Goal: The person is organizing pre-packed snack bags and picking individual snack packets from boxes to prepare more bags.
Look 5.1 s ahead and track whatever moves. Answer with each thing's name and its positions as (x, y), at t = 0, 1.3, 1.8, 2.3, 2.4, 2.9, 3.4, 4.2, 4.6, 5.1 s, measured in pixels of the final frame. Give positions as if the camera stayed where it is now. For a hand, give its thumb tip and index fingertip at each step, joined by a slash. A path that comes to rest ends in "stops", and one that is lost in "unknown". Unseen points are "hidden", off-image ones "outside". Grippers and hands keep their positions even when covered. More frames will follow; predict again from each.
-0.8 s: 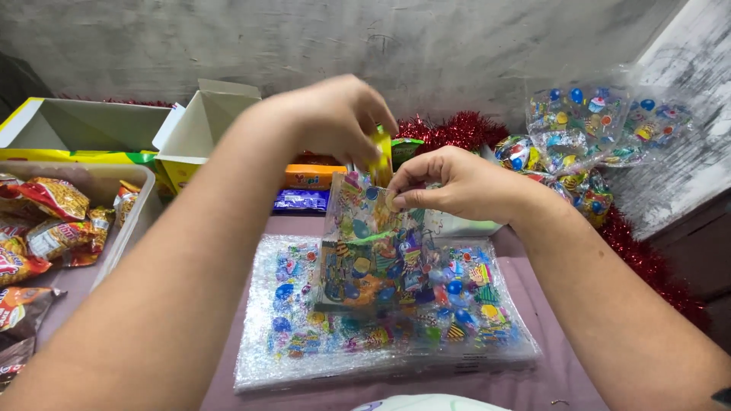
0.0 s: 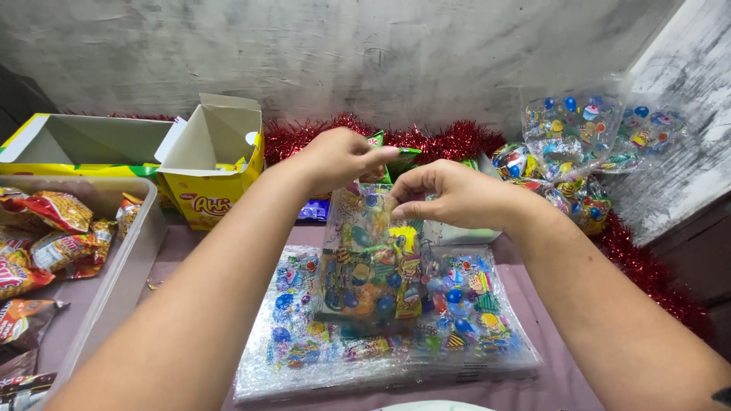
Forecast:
clear balloon-print gift bag: (371, 257) (264, 260) (223, 289) (156, 288) (151, 287) (163, 283) (191, 252) (157, 244) (163, 252) (165, 255)
yellow snack packet with green ends: hidden hidden hidden hidden hidden (131, 159) (158, 129) (152, 197) hidden hidden
left hand: (400, 152)/(377, 177) (209, 236)/(209, 222) (159, 176)/(160, 173) (123, 174)/(121, 170) (122, 175)/(118, 167) (99, 166)/(89, 137) (151, 135)/(136, 103) (154, 209)/(153, 192) (159, 216)/(177, 211) (198, 195)/(198, 196)
right hand: (397, 215)/(391, 218) (318, 204)/(312, 196) (246, 264)/(238, 255) (177, 259)/(174, 257) (171, 258)/(166, 257) (183, 257)/(177, 251) (231, 216)/(224, 190) (197, 201)/(195, 201) (193, 207)/(192, 204) (190, 207)/(186, 203)

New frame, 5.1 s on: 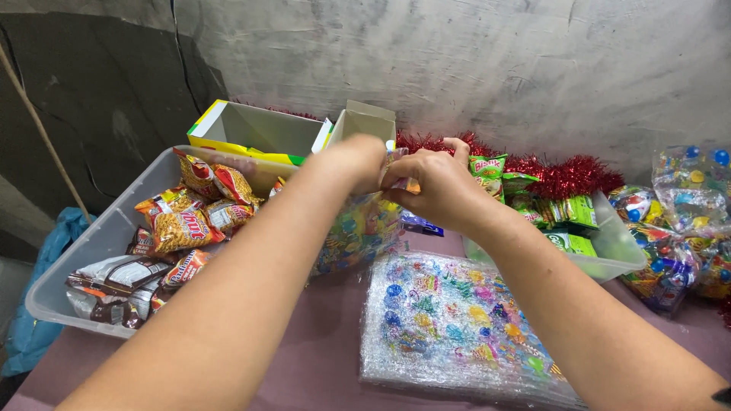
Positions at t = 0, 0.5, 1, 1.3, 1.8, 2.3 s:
clear balloon-print gift bag: (360, 228) (350, 215) (346, 215) (348, 213) (349, 222) (352, 222)
orange and red snack packet: (307, 218) (307, 218) (280, 185) (323, 106) (356, 160) hidden
left hand: (374, 183)/(371, 184) (311, 124)/(320, 132) (284, 204)/(259, 186) (325, 122)/(307, 93) (374, 179)/(337, 152) (339, 203)/(331, 168)

